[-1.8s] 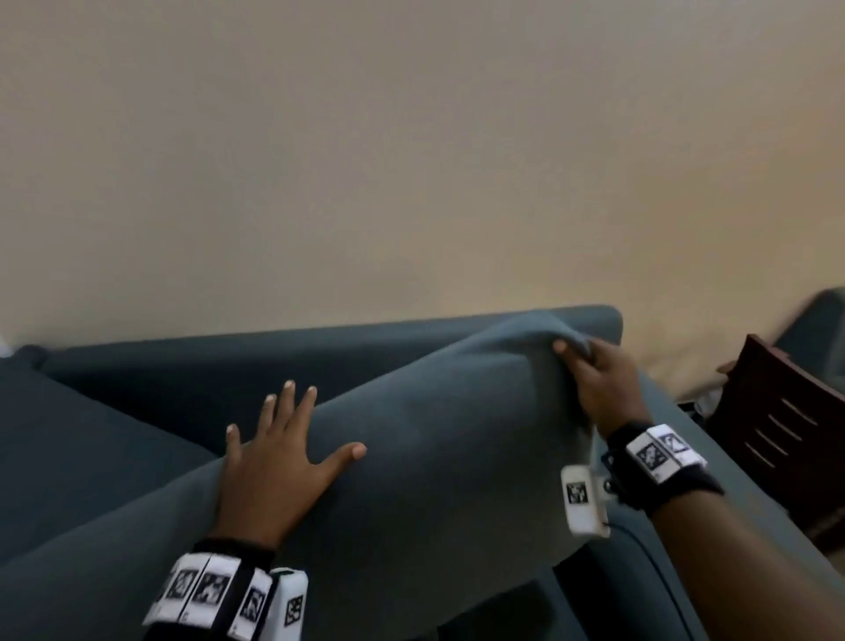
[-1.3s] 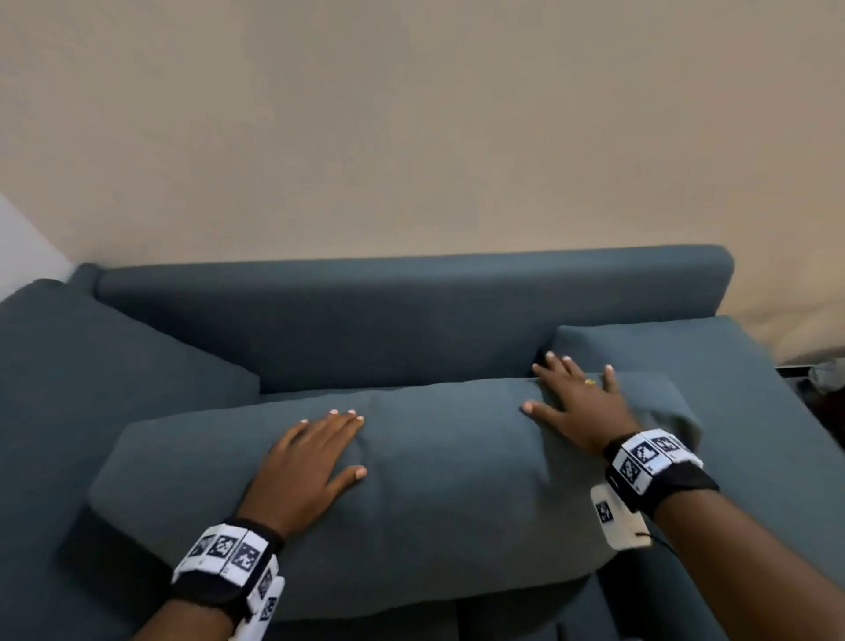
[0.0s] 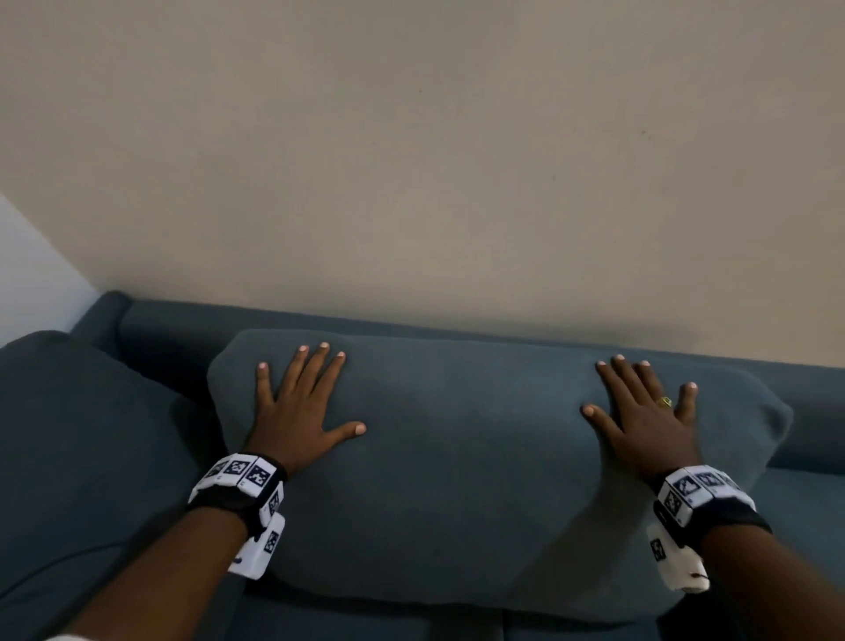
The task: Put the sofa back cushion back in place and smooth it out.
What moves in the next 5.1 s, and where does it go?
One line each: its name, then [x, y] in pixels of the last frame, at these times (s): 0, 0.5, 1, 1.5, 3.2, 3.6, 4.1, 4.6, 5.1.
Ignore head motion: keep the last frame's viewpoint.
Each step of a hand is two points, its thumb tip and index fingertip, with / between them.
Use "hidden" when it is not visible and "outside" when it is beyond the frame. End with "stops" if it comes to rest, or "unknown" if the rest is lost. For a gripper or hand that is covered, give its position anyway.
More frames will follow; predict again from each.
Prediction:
blue-grey sofa back cushion: [475, 463] [473, 433] stops
blue-grey zippered sofa back cushion: [73, 469] [73, 469] outside outside hidden outside outside outside outside
left hand: [363, 425]/[339, 355] outside outside outside unknown
right hand: [591, 406]/[604, 365] [298, 590]/[296, 522] outside outside unknown

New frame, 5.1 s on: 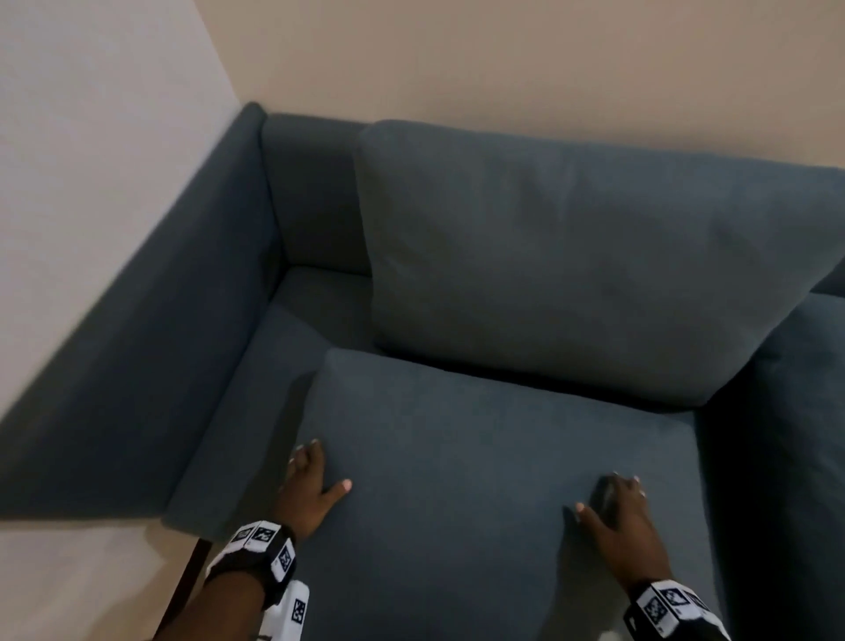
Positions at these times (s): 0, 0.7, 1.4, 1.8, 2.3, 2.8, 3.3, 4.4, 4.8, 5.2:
blue-grey zippered sofa back cushion: [488, 522] [483, 495] stops
left hand: [343, 473]/[318, 440] [355, 343]/[350, 319] [426, 367]/[413, 356] [476, 362]/[462, 348] [576, 440]/[557, 409] [652, 449]/[645, 409] [655, 450]/[652, 414] [445, 415]/[435, 392] [337, 407]/[326, 380] [301, 416]/[297, 398]
right hand: [571, 508]/[604, 478] [381, 334]/[394, 299] [463, 372]/[463, 367] [523, 359]/[526, 355] [613, 410]/[608, 395] [669, 430]/[680, 408] [694, 458]/[709, 428] [475, 419]/[488, 390] [388, 390]/[401, 353] [317, 424]/[318, 386]

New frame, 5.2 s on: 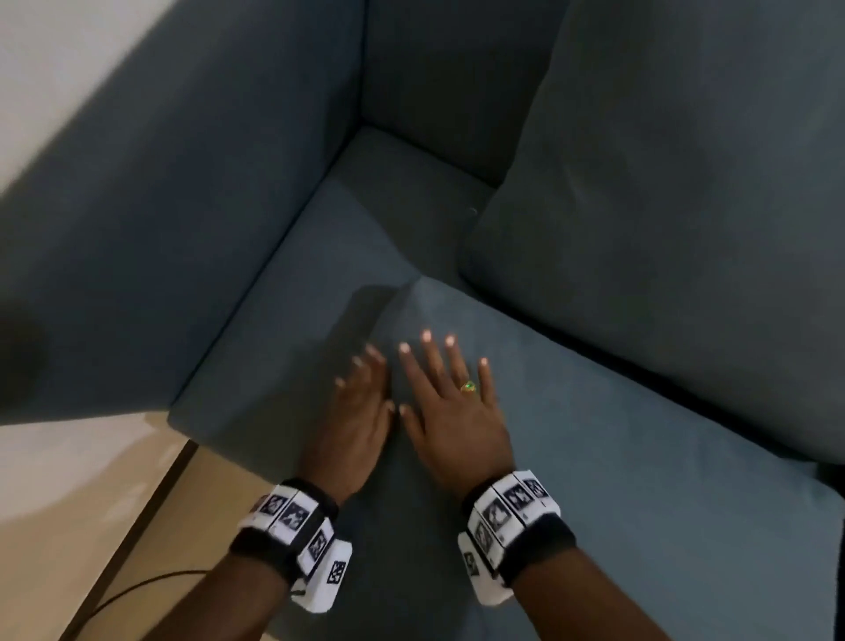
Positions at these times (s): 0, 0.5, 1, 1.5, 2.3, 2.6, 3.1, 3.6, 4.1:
left hand: [383, 388]/[372, 349] [406, 433]/[373, 371] [559, 509]/[533, 436] [708, 581]/[691, 512] outside outside outside/[722, 603] [519, 535]/[503, 470] [375, 460]/[348, 404]
right hand: [404, 406]/[412, 348] [455, 453]/[477, 391] [587, 543]/[612, 478] [759, 583]/[785, 530] outside outside outside/[754, 608] [554, 562]/[578, 504] [426, 518]/[434, 452]

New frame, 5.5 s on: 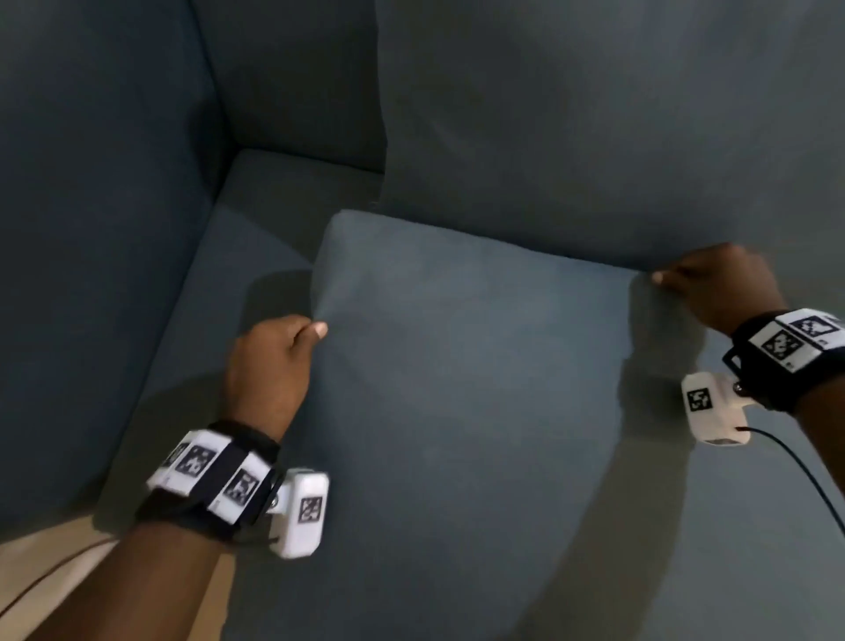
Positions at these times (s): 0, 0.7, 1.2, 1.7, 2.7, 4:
blue-grey zippered sofa back cushion: [554, 456] [518, 407] stops
left hand: [319, 330]/[305, 354] [330, 538]/[280, 475] [387, 549]/[333, 481] [579, 640]/[573, 563] outside/[834, 634] outside
right hand: [658, 283]/[671, 295] [390, 567]/[406, 490] [442, 598]/[472, 531] [598, 633]/[615, 558] outside outside

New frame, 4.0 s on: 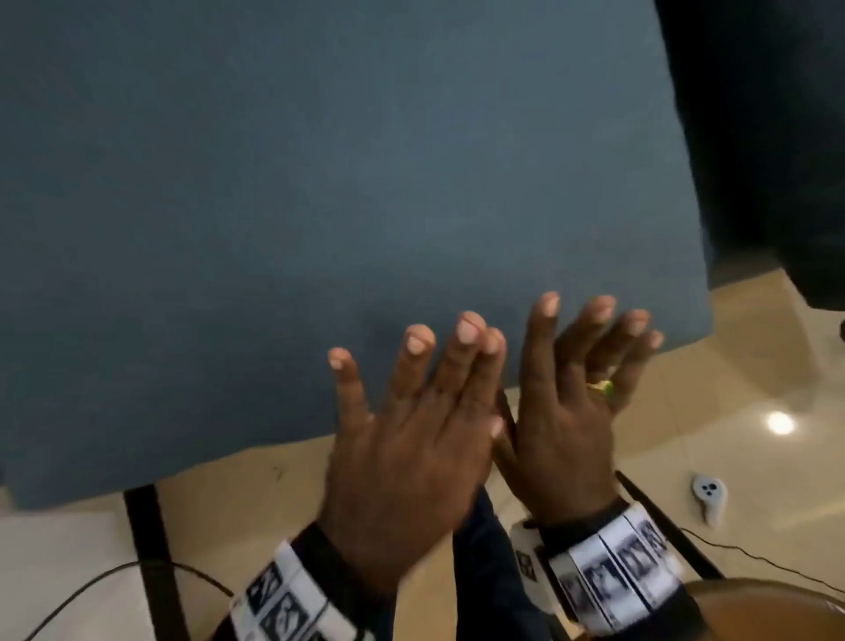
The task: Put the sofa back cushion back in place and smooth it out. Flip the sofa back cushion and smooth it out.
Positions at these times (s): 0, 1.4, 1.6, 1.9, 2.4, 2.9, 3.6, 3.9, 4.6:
blue-grey zippered sofa back cushion: [330, 172] [330, 172] [330, 172] [330, 172] [330, 172] [330, 172] [352, 205] [330, 217] [273, 39]
left hand: [475, 402]/[462, 333] [42, 486]/outside [55, 486]/outside [278, 434]/[176, 390] [486, 410]/[499, 345] [626, 415]/[631, 352] [158, 426]/[194, 463] outside unknown
right hand: [479, 369]/[549, 301] [79, 486]/outside [128, 478]/[29, 477] [308, 424]/[235, 381] [533, 360]/[568, 291] [629, 370]/[690, 317] [478, 357]/[459, 407] [551, 300]/[530, 429] unknown

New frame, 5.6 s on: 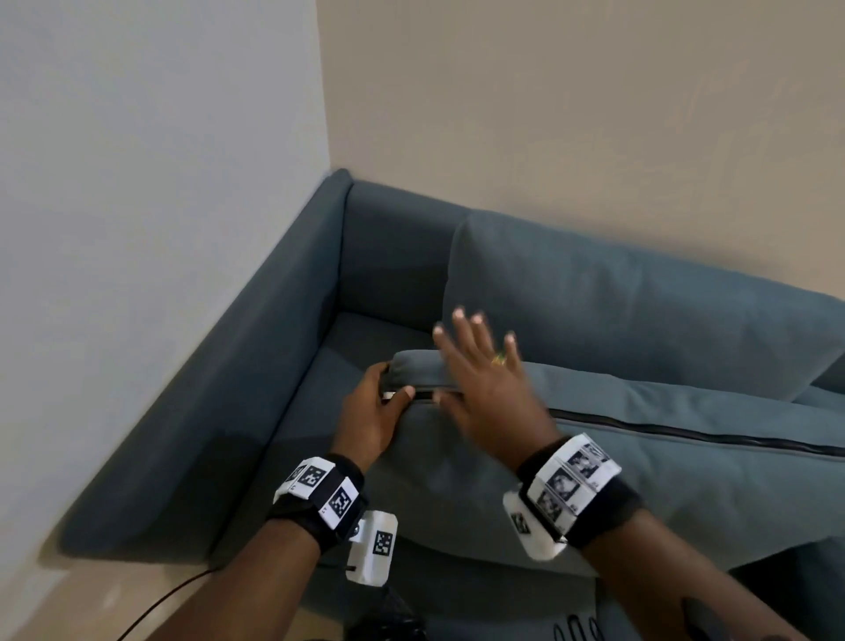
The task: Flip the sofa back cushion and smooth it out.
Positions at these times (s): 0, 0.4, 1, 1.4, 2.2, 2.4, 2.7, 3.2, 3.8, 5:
blue-grey zippered sofa back cushion: [607, 476] [614, 476] [603, 474] [596, 472] [534, 464] [532, 452] [527, 451] [540, 460] [541, 465] [553, 473]
left hand: [408, 389]/[397, 370] [407, 379]/[405, 370] [434, 388]/[412, 356] [504, 393]/[465, 360] [661, 440]/[606, 387] [709, 447]/[642, 383] [753, 495]/[713, 407] [751, 542]/[688, 460] [754, 560]/[688, 477] [537, 449]/[505, 391]
right hand: [439, 394]/[436, 331] [434, 404]/[439, 355] [482, 437]/[490, 381] [555, 407]/[556, 364] [697, 432]/[679, 392] [757, 409]/[741, 379] [821, 422]/[815, 386] outside outside [733, 435]/[717, 395]

